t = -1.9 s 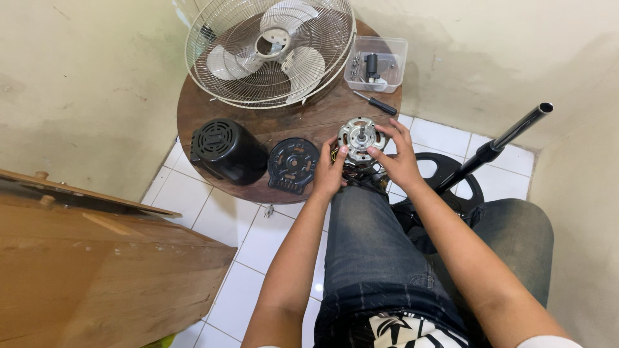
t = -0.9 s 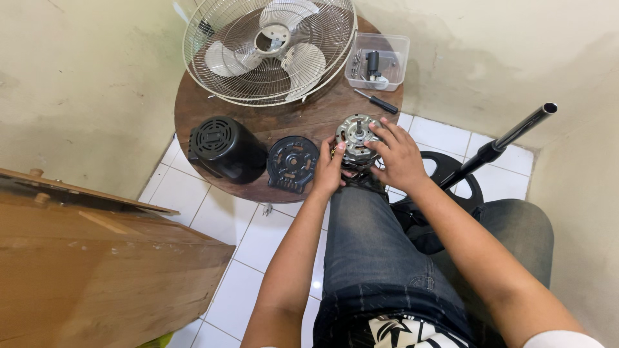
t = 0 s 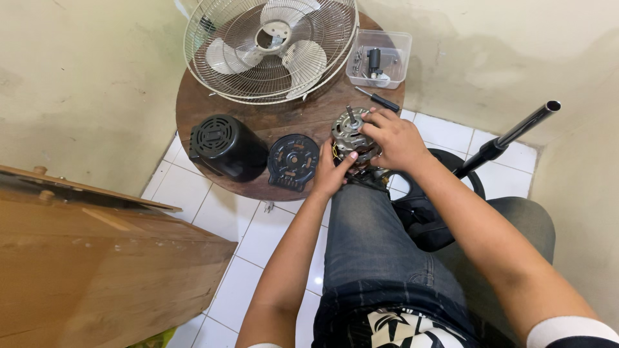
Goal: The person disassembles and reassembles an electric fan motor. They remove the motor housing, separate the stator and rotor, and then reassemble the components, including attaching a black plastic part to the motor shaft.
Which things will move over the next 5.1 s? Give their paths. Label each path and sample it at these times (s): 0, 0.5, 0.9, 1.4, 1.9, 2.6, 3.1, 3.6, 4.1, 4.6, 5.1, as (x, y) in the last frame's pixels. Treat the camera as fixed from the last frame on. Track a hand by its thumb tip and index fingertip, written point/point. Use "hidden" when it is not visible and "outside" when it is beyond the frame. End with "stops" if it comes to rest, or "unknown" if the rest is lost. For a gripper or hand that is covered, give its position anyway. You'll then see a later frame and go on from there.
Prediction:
left hand: (354, 155)/(336, 138) (365, 160)/(324, 127) (368, 158)/(339, 122) (368, 158)/(333, 127) (369, 157)/(337, 125) (372, 158)/(338, 123) (369, 157)/(336, 124) (363, 159)/(332, 123) (358, 167)/(329, 128) (358, 165)/(330, 120) (364, 141)/(349, 105)
right hand: (373, 158)/(364, 131) (371, 159)/(360, 126) (375, 155)/(369, 120) (374, 152)/(365, 116) (374, 157)/(365, 118) (374, 158)/(371, 116) (370, 157)/(367, 114) (364, 160)/(356, 113) (363, 164)/(351, 117) (364, 163)/(354, 114) (366, 157)/(361, 107)

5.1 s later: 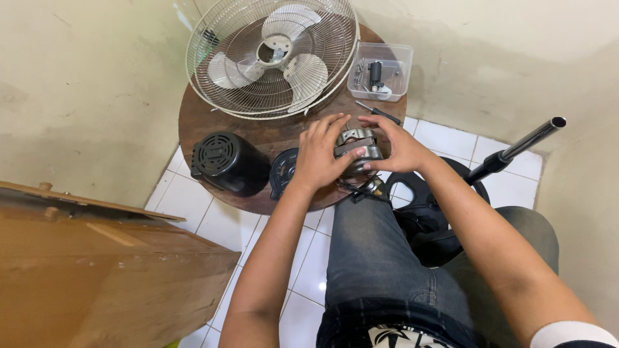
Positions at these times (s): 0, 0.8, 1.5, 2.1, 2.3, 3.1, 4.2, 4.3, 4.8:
black plastic pivot joint: (375, 72) (375, 72) (375, 72) (378, 77) (378, 78) (380, 59) (410, 62) (411, 63) (402, 65)
left hand: (363, 154)/(347, 117) (369, 98)/(367, 88) (371, 98)/(376, 89) (370, 105)/(386, 83) (371, 103)/(385, 83) (366, 91)/(385, 59) (386, 71)/(397, 70) (374, 83)/(382, 82) (369, 95)/(375, 92)
right hand: (366, 168)/(360, 118) (391, 113)/(384, 91) (394, 111)/(385, 92) (396, 113)/(384, 98) (394, 113)/(383, 97) (396, 95)/(398, 77) (409, 81)/(405, 74) (413, 81)/(411, 68) (404, 78)/(414, 69)

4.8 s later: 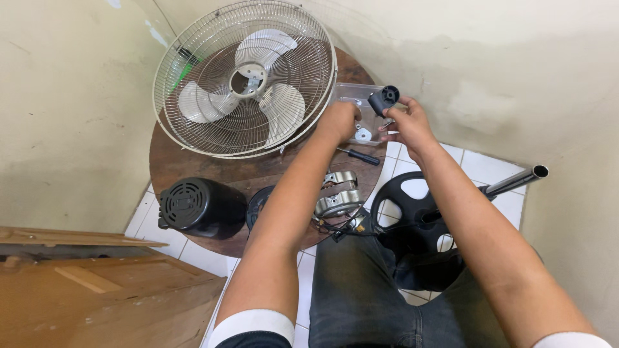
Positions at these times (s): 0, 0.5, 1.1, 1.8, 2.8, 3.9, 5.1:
black plastic pivot joint: (383, 101) (375, 100) (378, 105) (388, 108) (402, 110) (404, 126) (403, 108)
left hand: (351, 124)/(358, 120) (352, 131)/(350, 124) (360, 116)/(361, 115) (343, 123)/(344, 122) (358, 116)/(359, 111) (359, 119)/(367, 119) (362, 139)/(352, 127)
right hand: (387, 111)/(397, 98) (378, 113)/(392, 96) (385, 116)/(392, 95) (383, 100)/(388, 105) (415, 91)/(389, 107) (407, 105)/(394, 115) (390, 110)/(389, 111)

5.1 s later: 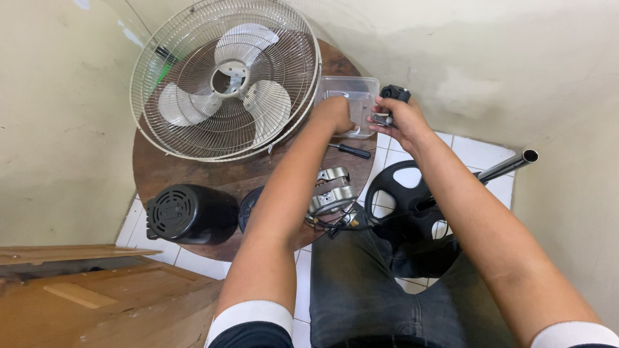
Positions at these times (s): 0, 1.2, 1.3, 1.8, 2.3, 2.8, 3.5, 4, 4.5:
black plastic pivot joint: (394, 97) (437, 133) (451, 140) (515, 202) (508, 221) (508, 225) (538, 242) (561, 252) (533, 235)
round silver washer disc: (354, 130) (417, 132) (425, 142) (484, 200) (482, 212) (486, 213) hidden hidden (514, 220)
silver metal sleeve bolt: hidden (380, 134) (386, 146) (432, 207) (432, 223) (444, 215) (434, 235) (458, 245) (477, 242)
left hand: (354, 130)/(343, 119) (410, 125)/(412, 129) (418, 138)/(420, 139) (479, 204)/(476, 203) (483, 222)/(476, 216) (459, 208)/(457, 217) (439, 217)/(459, 227) (459, 237)/(480, 234) (489, 256)/(496, 238)
right hand: (380, 99)/(380, 100) (441, 131)/(418, 137) (461, 141)/(436, 139) (521, 209)/(493, 193) (494, 233)/(487, 208) (501, 236)/(486, 214) (565, 247)/(520, 245) (584, 257)/(541, 266) (535, 244)/(521, 229)

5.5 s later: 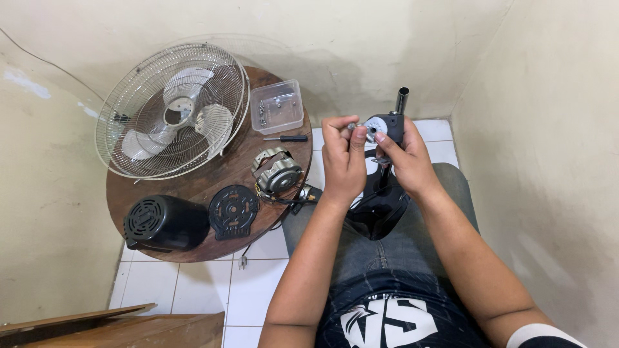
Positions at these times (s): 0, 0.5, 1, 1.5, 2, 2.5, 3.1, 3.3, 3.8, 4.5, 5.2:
black plastic pivot joint: (389, 129) (388, 127) (398, 115) (398, 112) (396, 119) (407, 114) (394, 120) (391, 123) (394, 128) stops
round silver washer disc: (374, 130) (375, 126) (383, 119) (386, 119) (392, 128) hidden hidden hidden hidden hidden hidden
silver metal sleeve bolt: (356, 127) (363, 130) (376, 128) (385, 124) (393, 129) (419, 114) hidden hidden hidden hidden hidden
small silver screw: hidden hidden hidden (362, 151) (364, 143) (366, 135) (372, 123) (375, 125) (378, 131) stops
left hand: (361, 128)/(353, 121) (371, 132)/(359, 125) (381, 133)/(370, 130) (381, 130)/(370, 122) (374, 132)/(366, 117) (363, 132)/(369, 120) (368, 131)/(366, 116) (375, 132)/(372, 117) (378, 139)/(374, 124) (374, 134)/(372, 119) (378, 138)/(375, 121)
right hand: (379, 134)/(381, 126) (379, 133)/(380, 124) (385, 124)/(394, 114) (391, 127)/(401, 102) (396, 129)/(400, 103) (429, 107)/(397, 111) (413, 110)/(375, 108) (412, 114)/(382, 111) (413, 121)/(381, 111) stops

